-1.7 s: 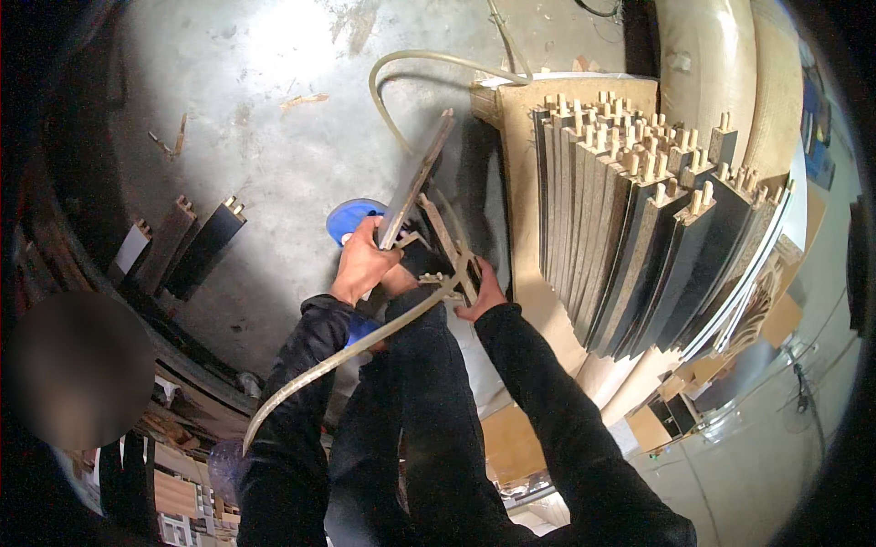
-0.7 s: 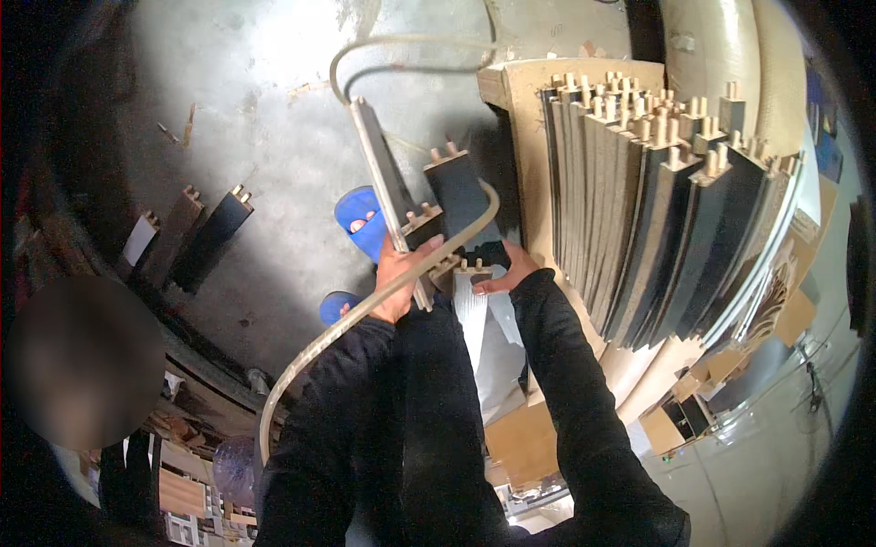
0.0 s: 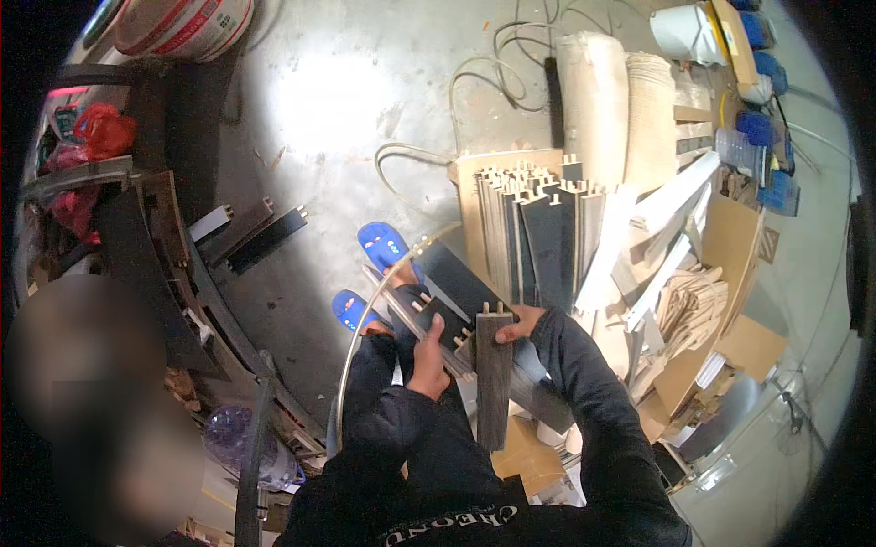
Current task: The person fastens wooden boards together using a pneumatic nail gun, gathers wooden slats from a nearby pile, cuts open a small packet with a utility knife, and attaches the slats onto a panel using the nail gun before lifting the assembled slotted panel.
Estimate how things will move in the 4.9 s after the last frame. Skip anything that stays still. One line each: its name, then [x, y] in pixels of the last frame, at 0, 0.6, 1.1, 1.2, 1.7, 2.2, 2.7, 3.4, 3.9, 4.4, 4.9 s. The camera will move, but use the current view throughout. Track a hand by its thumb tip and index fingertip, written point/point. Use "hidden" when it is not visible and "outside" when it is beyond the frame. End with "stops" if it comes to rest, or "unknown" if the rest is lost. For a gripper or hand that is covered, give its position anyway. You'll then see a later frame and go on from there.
bunch of grey-brown dowelled slats: [441, 342] [480, 368] [530, 348] [534, 319] [531, 242] [550, 243] [567, 244] [573, 242] [583, 276] stops
black dowelled slat: [479, 304] [513, 352] [547, 320] [559, 287] [604, 231] [589, 222] [607, 229] [582, 217] [581, 247] [571, 264] [579, 266]
left hand: [437, 317]/[451, 314] [469, 354]/[474, 359] [556, 386]/[539, 365] [560, 363]/[540, 342] [536, 267]/[520, 257] [565, 273]/[531, 261] [564, 302]/[544, 277] [600, 295]/[574, 269] [575, 266]/[542, 235] [592, 189]/[580, 154] [593, 184]/[562, 166]
right hand: [492, 342]/[492, 313] [506, 375]/[503, 362] [552, 358]/[552, 337] [560, 335]/[561, 309] [593, 284]/[610, 257] [590, 269]/[606, 238] [610, 277]/[617, 240] [601, 265]/[593, 243] [616, 302]/[629, 290] [590, 343]/[558, 333] [575, 345]/[550, 333]

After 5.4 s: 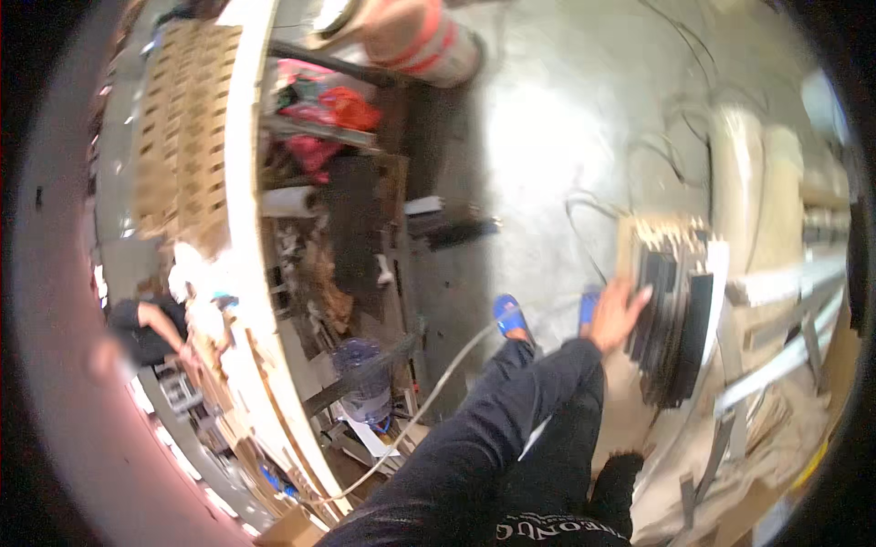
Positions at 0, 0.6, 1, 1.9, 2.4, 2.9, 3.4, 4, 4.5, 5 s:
blue utility knife: hidden [233, 294] [233, 294] [225, 292] [155, 352] [173, 351] [207, 360] [228, 419] [198, 393] [185, 407]
small white plastic packet: hidden [212, 314] [212, 314] [212, 314] [212, 314] [212, 314] [212, 314] [226, 309] [191, 315] [186, 341]
left hand: [642, 292]/[627, 279] [443, 436]/[463, 412] [300, 426]/[304, 410] [213, 347]/[202, 335] [189, 369]/[178, 353] [198, 365]/[191, 355] [230, 379]/[237, 369] [242, 419]/[247, 417] [202, 386]/[208, 378] [188, 401]/[192, 389]
right hand: [667, 415]/[647, 415] [642, 356]/[633, 362] [451, 331]/[457, 308] [238, 263]/[242, 258] [155, 329]/[157, 314] [178, 335]/[189, 330] [207, 340]/[217, 344] [230, 311]/[218, 301] [177, 279]/[185, 307] [181, 309]/[178, 347]

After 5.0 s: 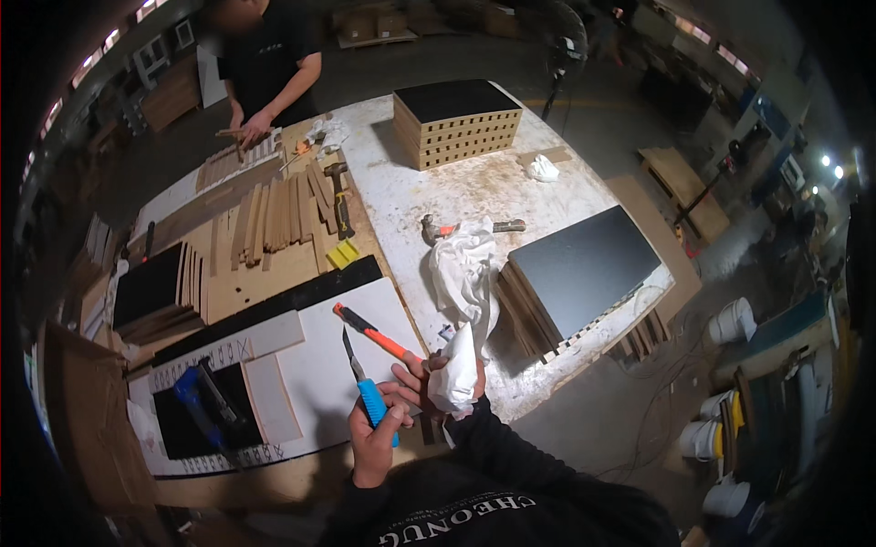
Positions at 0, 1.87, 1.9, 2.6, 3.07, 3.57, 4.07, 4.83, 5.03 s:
blue utility knife: [367, 388] [339, 471] [339, 470] [349, 448] [358, 441] stops
small white plastic packet: [453, 373] [404, 491] [406, 490] [416, 447] [421, 446] [429, 448] [435, 451] stops
left hand: [399, 406]/[395, 389] [365, 474]/[367, 474] [365, 474]/[367, 475] [366, 470]/[359, 452] [380, 472]/[374, 453] stops
right hand: [471, 349]/[442, 363] [408, 494]/[388, 474] [408, 493]/[390, 475] [413, 452]/[411, 432] [420, 443]/[421, 428] [430, 427]/[430, 434] [437, 428]/[432, 437] stops

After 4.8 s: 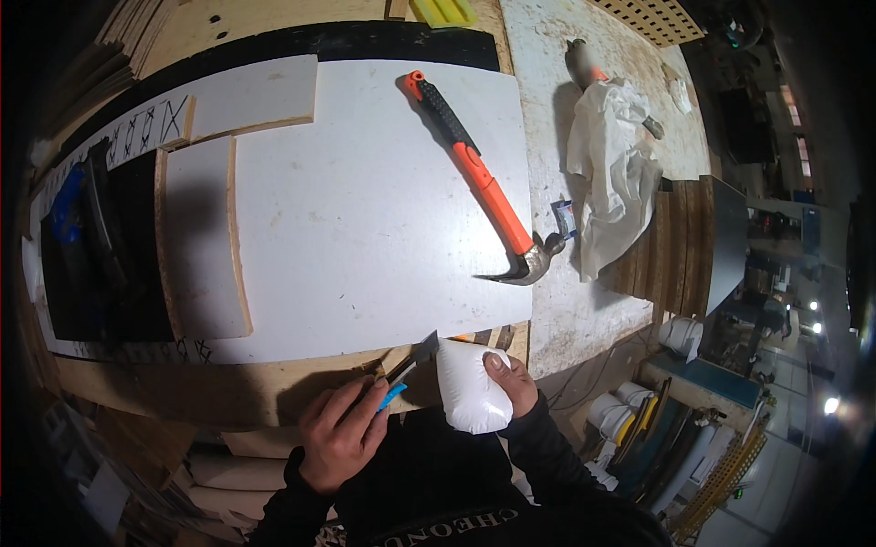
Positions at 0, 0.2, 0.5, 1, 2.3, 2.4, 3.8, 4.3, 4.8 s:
blue utility knife: [393, 384] [393, 384] [394, 383] [399, 382] [372, 410] [375, 408] [400, 385] stops

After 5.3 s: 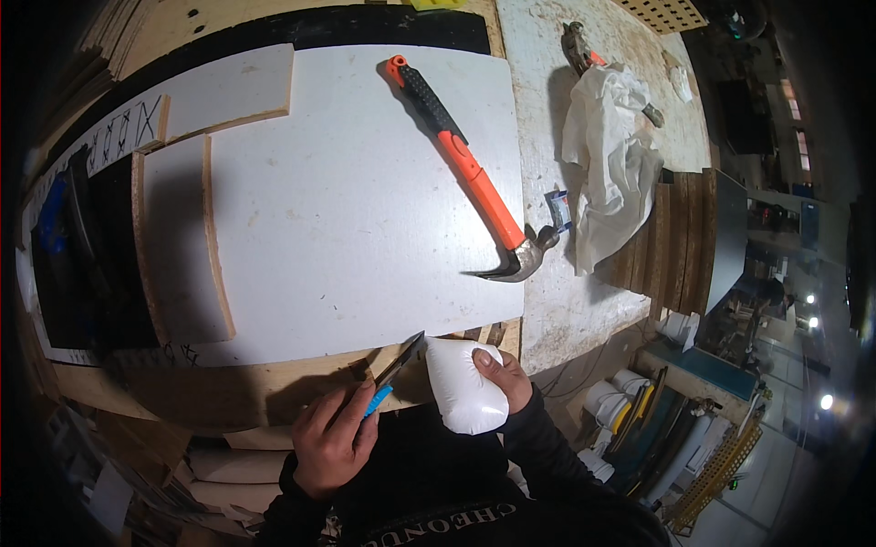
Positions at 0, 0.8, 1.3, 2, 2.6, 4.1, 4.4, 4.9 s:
blue utility knife: [382, 387] [364, 396] [401, 394] [387, 366] stops
small white plastic packet: [465, 387] [463, 384] [512, 433] [556, 527] [528, 492] [238, 534] [301, 522] [290, 517]
left hand: [369, 417]/[369, 385] [358, 424]/[352, 398] [390, 422]/[401, 399] outside/[551, 511] outside/[477, 472] outside/[176, 442] outside/[267, 437] outside/[257, 428]
right hand: [481, 350]/[456, 357] [478, 349]/[452, 353] [533, 402]/[488, 394] [587, 487]/[523, 476] [564, 463]/[511, 447] [464, 546]/[443, 527] [461, 539]/[439, 514] [458, 534]/[439, 509]

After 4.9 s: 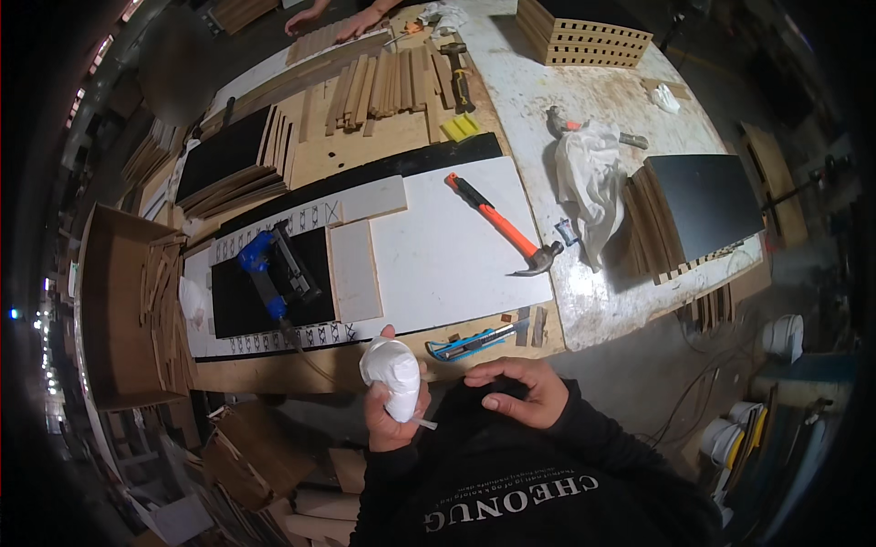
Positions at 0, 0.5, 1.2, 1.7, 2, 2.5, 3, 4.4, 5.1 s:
small white plastic packet: [391, 377] [390, 382] [427, 372] [501, 402] [529, 434] [612, 423] [540, 350] stops
left hand: [373, 387]/[389, 333] [374, 388]/[381, 349] [407, 375]/[431, 354] [494, 380]/[491, 355] [503, 391]/[505, 395] [477, 353]/[475, 328] [466, 367]/[461, 346] [470, 376]/[478, 350] [469, 377]/[478, 352]
right hand: [488, 403]/[474, 371] [485, 402]/[472, 370] [468, 414]/[476, 330] [495, 414]/[484, 381] [580, 425]/[515, 387] [657, 395]/[608, 374] [558, 354]/[537, 338] [552, 335]/[544, 333] [558, 342]/[547, 341]

